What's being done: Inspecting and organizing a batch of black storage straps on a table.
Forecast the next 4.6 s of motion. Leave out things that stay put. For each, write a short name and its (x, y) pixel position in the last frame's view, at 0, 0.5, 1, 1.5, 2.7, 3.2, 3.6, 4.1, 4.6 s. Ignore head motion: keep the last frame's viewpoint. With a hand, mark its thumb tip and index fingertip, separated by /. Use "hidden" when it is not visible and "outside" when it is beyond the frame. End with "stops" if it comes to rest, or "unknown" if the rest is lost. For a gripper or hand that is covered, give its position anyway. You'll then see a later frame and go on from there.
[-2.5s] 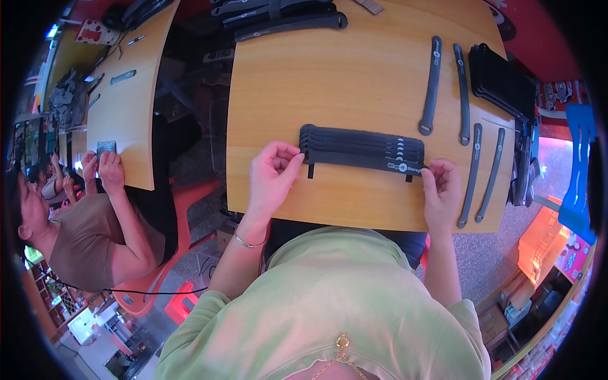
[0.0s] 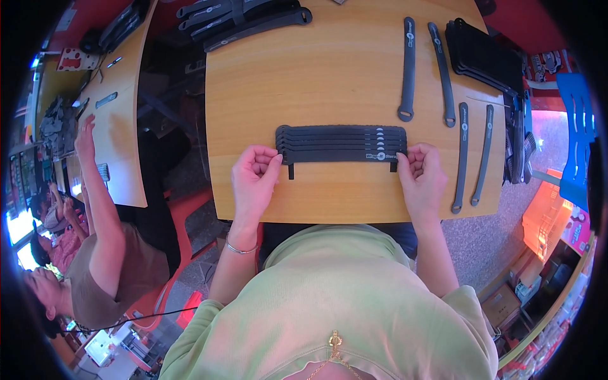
black storage strap with logo: (409, 69) (409, 69) (408, 68) (376, 57) (340, 165) stops
right hand: (403, 154)/(415, 147) (404, 153)/(421, 137) (411, 85)/(427, 64) (372, 70)/(375, 56) (411, 167)/(407, 155) (410, 162)/(421, 150) stops

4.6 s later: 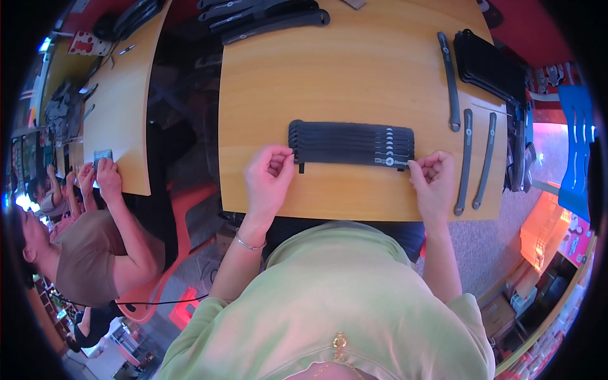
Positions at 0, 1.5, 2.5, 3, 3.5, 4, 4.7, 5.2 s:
black storage strap with logo: (451, 81) (451, 81) (407, 51) (368, 177) (353, 178) (350, 165) stops
right hand: (414, 160)/(429, 156) (412, 158)/(425, 156) (405, 77)/(406, 65) (411, 176)/(412, 167) (418, 178)/(413, 165) (415, 170)/(421, 164) (414, 167)/(421, 162) (414, 166)/(420, 160)

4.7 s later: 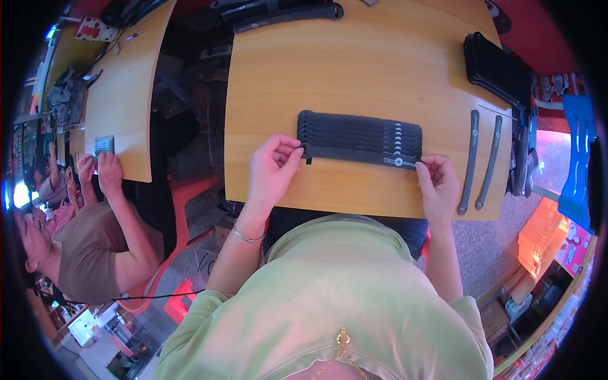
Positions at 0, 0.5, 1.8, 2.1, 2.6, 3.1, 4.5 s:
black storage strap with logo: (471, 163) (471, 163) (471, 163) (471, 163) (462, 164) (386, 175) (358, 160)
left hand: (303, 149)/(301, 144) (303, 149)/(300, 144) (302, 149)/(299, 144) (303, 150)/(298, 142) (332, 169)/(331, 151) (340, 182)/(351, 173) (301, 152)/(298, 148)
right hand: (421, 163)/(427, 159) (420, 162)/(426, 157) (416, 160)/(430, 155) (422, 161)/(437, 148) (467, 141)/(471, 134) (441, 172)/(439, 165) (422, 167)/(432, 164)

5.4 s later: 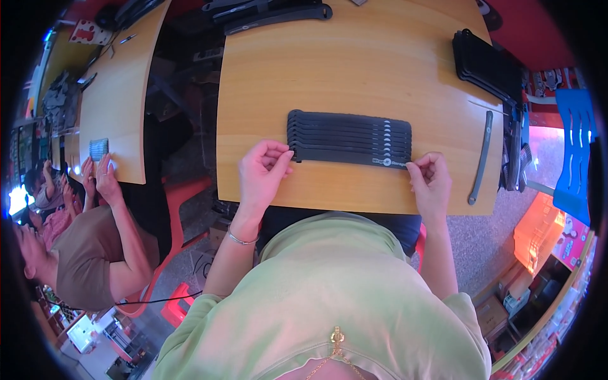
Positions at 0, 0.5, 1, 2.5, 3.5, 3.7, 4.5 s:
black storage strap with logo: (483, 159) (483, 159) (483, 159) (478, 158) (353, 179) (352, 171) (349, 162)
left hand: (292, 150)/(288, 149) (292, 152)/(289, 148) (292, 152)/(289, 149) (285, 156)/(279, 146) (299, 178)/(301, 167) (292, 170)/(294, 162) (292, 156)/(288, 153)

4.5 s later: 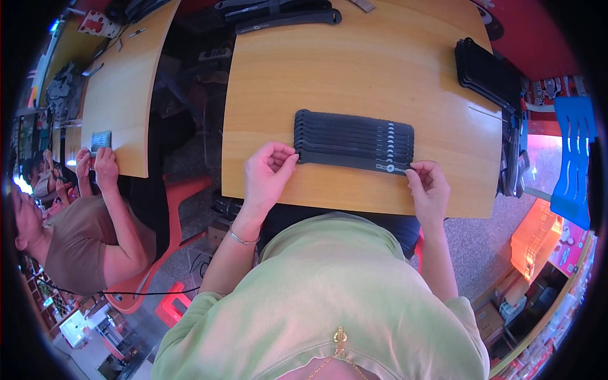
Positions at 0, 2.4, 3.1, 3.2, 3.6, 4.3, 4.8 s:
left hand: (298, 154)/(294, 151) (296, 154)/(293, 151) (296, 155)/(294, 152) (293, 156)/(292, 146) (344, 149)/(344, 110) (338, 141)/(321, 102) (332, 143)/(314, 102)
right hand: (411, 170)/(416, 164) (407, 165)/(419, 160) (409, 165)/(425, 154) (413, 167)/(430, 153) (350, 150)/(363, 105) (406, 120)/(426, 109) (387, 121)/(402, 131)

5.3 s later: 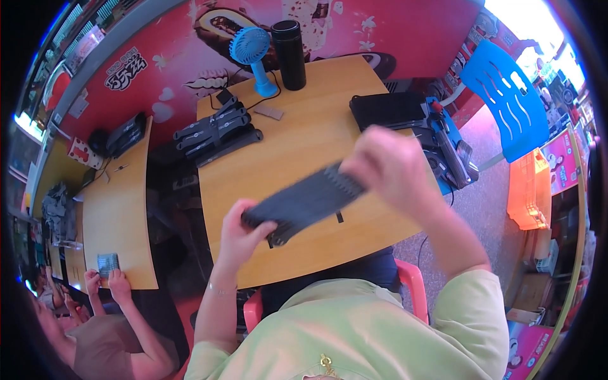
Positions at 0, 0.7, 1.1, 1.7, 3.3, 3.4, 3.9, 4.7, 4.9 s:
sheet of overlapping black straps: (304, 201) (388, 104) stops
left hand: (280, 219)/(267, 204) (362, 102)/(354, 96) (363, 106)/(355, 99) (362, 108)/(354, 101) (324, 102)/(317, 94) (317, 98)/(310, 88) (99, 172)/(101, 103) (330, 100)/(322, 84) (357, 136)/(345, 123)
right hand: (348, 159)/(368, 155) (424, 92)/(428, 92) (423, 94)/(427, 94) unknown

